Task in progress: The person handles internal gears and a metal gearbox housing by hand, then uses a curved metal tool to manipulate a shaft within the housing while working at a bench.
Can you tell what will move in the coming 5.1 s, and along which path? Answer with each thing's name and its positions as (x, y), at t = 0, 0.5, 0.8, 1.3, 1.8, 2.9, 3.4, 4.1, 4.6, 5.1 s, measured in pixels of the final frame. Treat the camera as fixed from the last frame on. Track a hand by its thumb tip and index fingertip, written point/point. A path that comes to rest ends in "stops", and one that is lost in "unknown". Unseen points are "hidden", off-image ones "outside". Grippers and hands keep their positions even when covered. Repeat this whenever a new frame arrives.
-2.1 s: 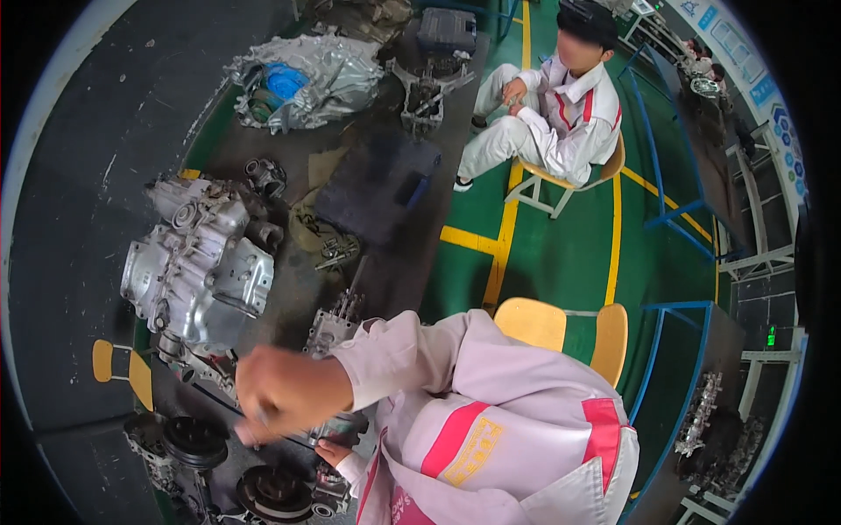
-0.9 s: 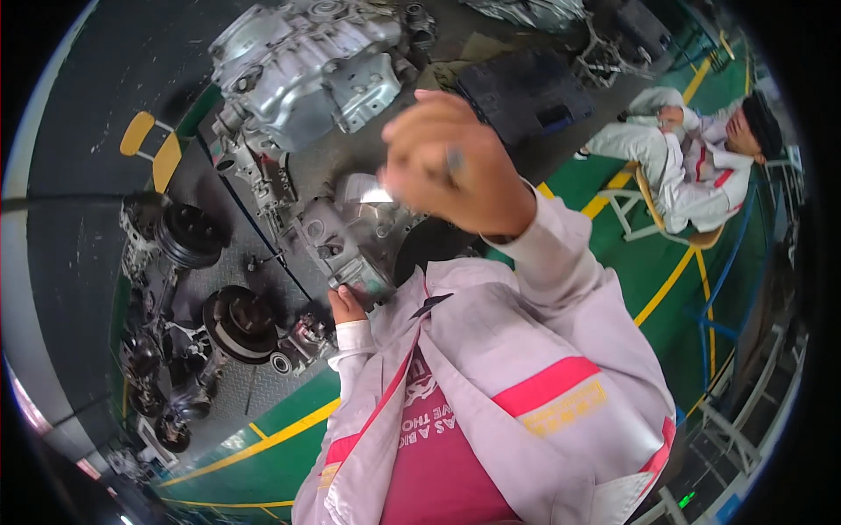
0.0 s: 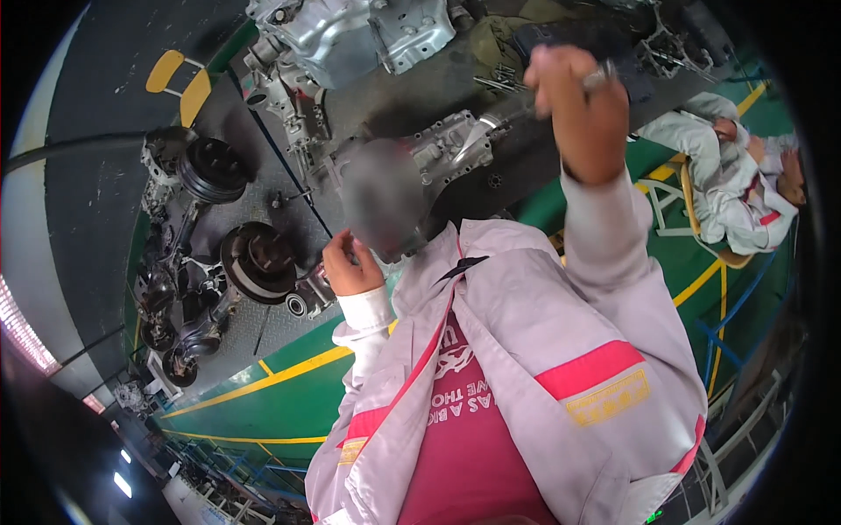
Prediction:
curved metal speed wrench: (484, 129) (546, 184) (611, 193) (525, 179) (409, 198) (369, 146) (346, 143) (386, 110) (411, 146) (364, 127)
long dark bolt: hidden hidden hidden (348, 232) (332, 331) (394, 236) (384, 237) (373, 237) (373, 229) (372, 238)
left hand: (362, 242)/(347, 234) (407, 190)/(406, 175) (414, 185)/(404, 180) (355, 231)/(350, 229) (306, 345)/(316, 324) (396, 237)/(384, 233) (399, 238)/(385, 231) (383, 227)/(375, 227) stops
right hand: (530, 78)/(543, 94) (634, 86)/(618, 127) (708, 138)/(677, 155) (668, 83)/(630, 119) (436, 0)/(429, 72) (369, 31)/(396, 60) (363, 63)/(373, 78) (333, 54)/(376, 83) (330, 48)/(368, 74) (311, 90)/(362, 99)

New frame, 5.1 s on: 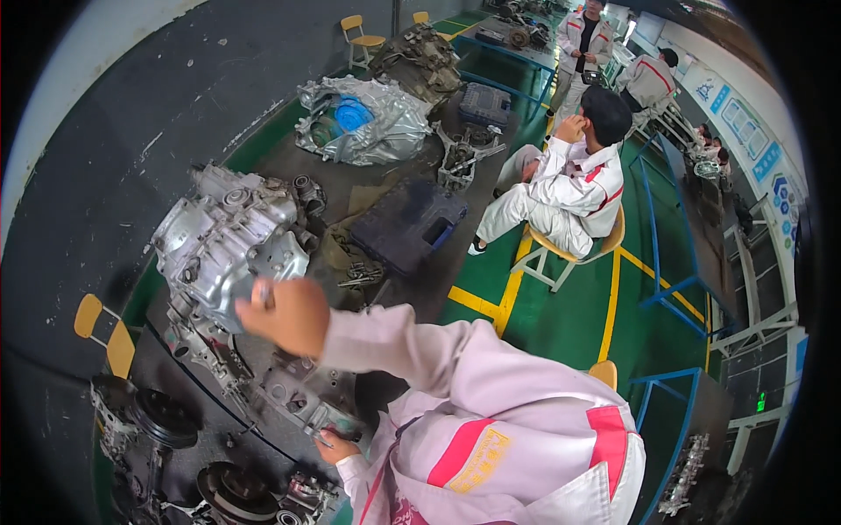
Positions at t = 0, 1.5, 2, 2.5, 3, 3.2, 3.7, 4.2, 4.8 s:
curved metal speed wrench: (276, 344) (257, 354) (263, 359) (281, 331) (374, 256) (450, 236) (505, 249) (499, 244) (519, 267)
long dark bolt: (322, 441) (328, 442) (317, 439) (304, 435) hidden hidden hidden hidden hidden
left hand: (321, 430)/(320, 428) (326, 433)/(331, 432) (331, 419)/(331, 425) (305, 425)/(297, 430) (308, 371)/(299, 361) (315, 367)/(307, 365) (286, 360)/(279, 358) (318, 302)/(313, 298) (329, 264)/(324, 261)
right hand: (240, 328)/(268, 328) (264, 357)/(289, 347) (283, 320)/(304, 324) (279, 272)/(295, 278) (461, 200)/(440, 228) (524, 207)/(504, 231) (556, 223)/(537, 244) (536, 221)/(524, 244) (565, 242)/(552, 263)

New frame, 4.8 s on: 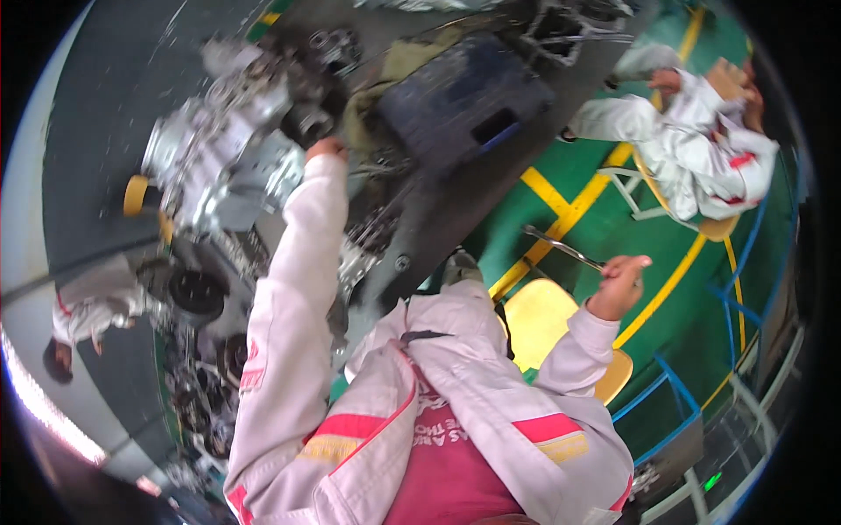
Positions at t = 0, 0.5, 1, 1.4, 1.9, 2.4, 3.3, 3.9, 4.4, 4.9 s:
curved metal speed wrench: (572, 252) (533, 223) (305, 296) (289, 407) (279, 433) (173, 378) (193, 348) (199, 343) (201, 357) (201, 357)
left hand: (339, 155)/(336, 148) (338, 167)/(336, 159) (362, 335)/(333, 322) (339, 398)/(322, 382) (313, 427)/(316, 421) (200, 415)/(209, 414) (202, 357)/(203, 361) (220, 356)/(221, 351) (217, 377)/(220, 371) (363, 398)/(368, 393)
right hand: (649, 259)/(617, 273) (625, 199)/(602, 224) (300, 206)/(342, 243) (205, 432)/(253, 442) (217, 446)/(207, 408) (339, 303)/(333, 291) (316, 430)/(317, 421) (323, 444)/(325, 436) (315, 415)/(316, 409) (489, 396)/(485, 387)

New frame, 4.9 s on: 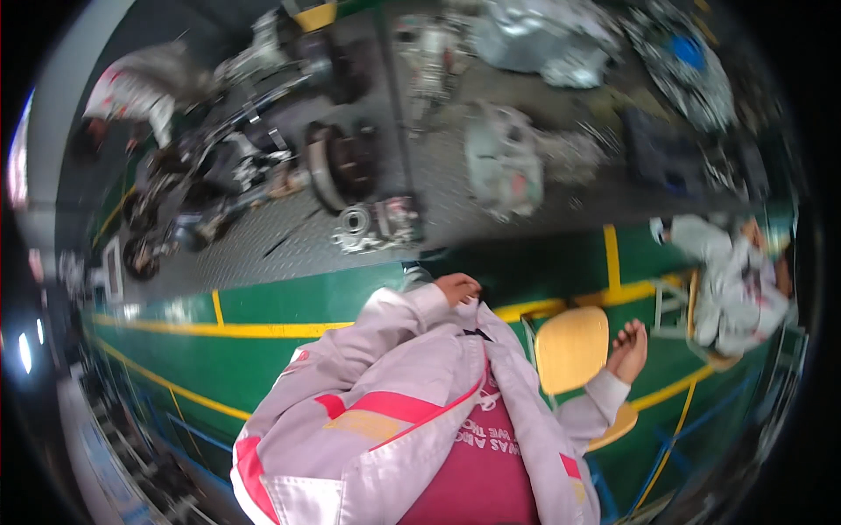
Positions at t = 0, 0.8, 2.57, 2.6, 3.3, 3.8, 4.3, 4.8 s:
left hand: (470, 284)/(473, 285) (494, 191)/(487, 187) (531, 147)/(503, 164) (539, 147)/(510, 162) (530, 153)/(514, 152) (502, 164)/(488, 165) (506, 161)/(494, 160) (462, 224)/(456, 221)
right hand: (642, 326)/(635, 321) (611, 323)/(604, 320) (585, 167)/(590, 177) (586, 167)/(591, 177) (584, 164)/(587, 173) (583, 161)/(588, 170) (598, 177)/(594, 156) (577, 125)/(583, 130)

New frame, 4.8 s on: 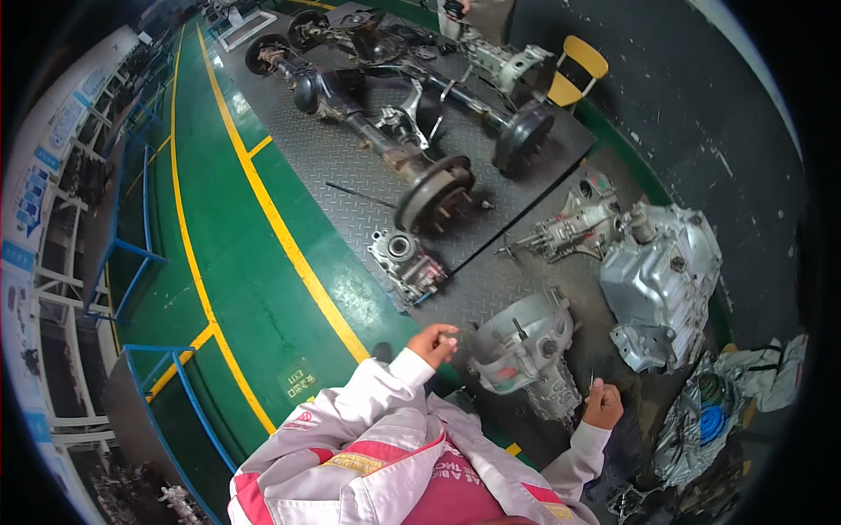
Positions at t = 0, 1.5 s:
left hand: (455, 341)/(455, 334) (182, 107)/(189, 101)
right hand: (589, 386)/(588, 392) (198, 111)/(199, 114)

